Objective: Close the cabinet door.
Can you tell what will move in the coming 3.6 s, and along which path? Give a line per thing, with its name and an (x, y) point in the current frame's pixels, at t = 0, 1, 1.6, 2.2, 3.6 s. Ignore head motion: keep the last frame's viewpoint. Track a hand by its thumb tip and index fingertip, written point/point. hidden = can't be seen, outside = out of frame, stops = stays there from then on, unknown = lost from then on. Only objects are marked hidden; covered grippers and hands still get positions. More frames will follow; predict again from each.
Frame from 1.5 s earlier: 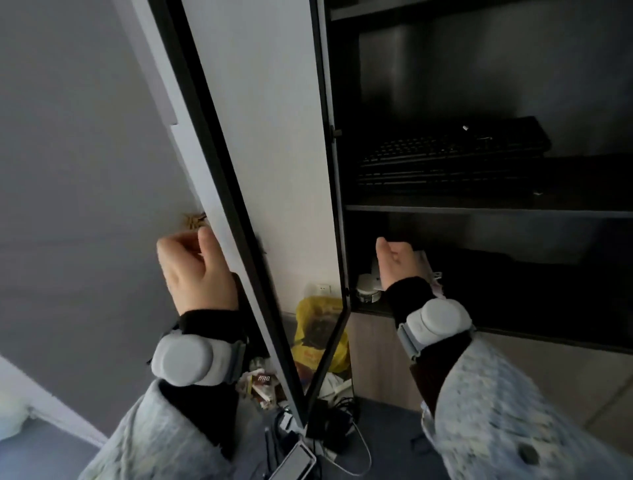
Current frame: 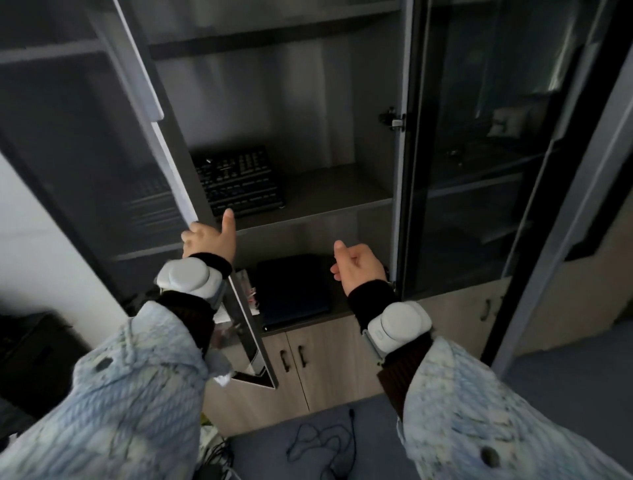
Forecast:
dark-framed glass cabinet door: (109, 173) (178, 166) (223, 200) stops
dark-framed glass cabinet door: (504, 158) (504, 158) (504, 158) (512, 128) (328, 147)
left hand: (227, 209)/(194, 227) (256, 182)/(230, 189) (355, 190)/(349, 200) (504, 224)/(524, 236) (193, 202)/(207, 208)
right hand: (337, 238)/(339, 256) (350, 209)/(354, 224) (446, 200)/(445, 208) (574, 200)/(602, 182) (241, 171)/(255, 188)

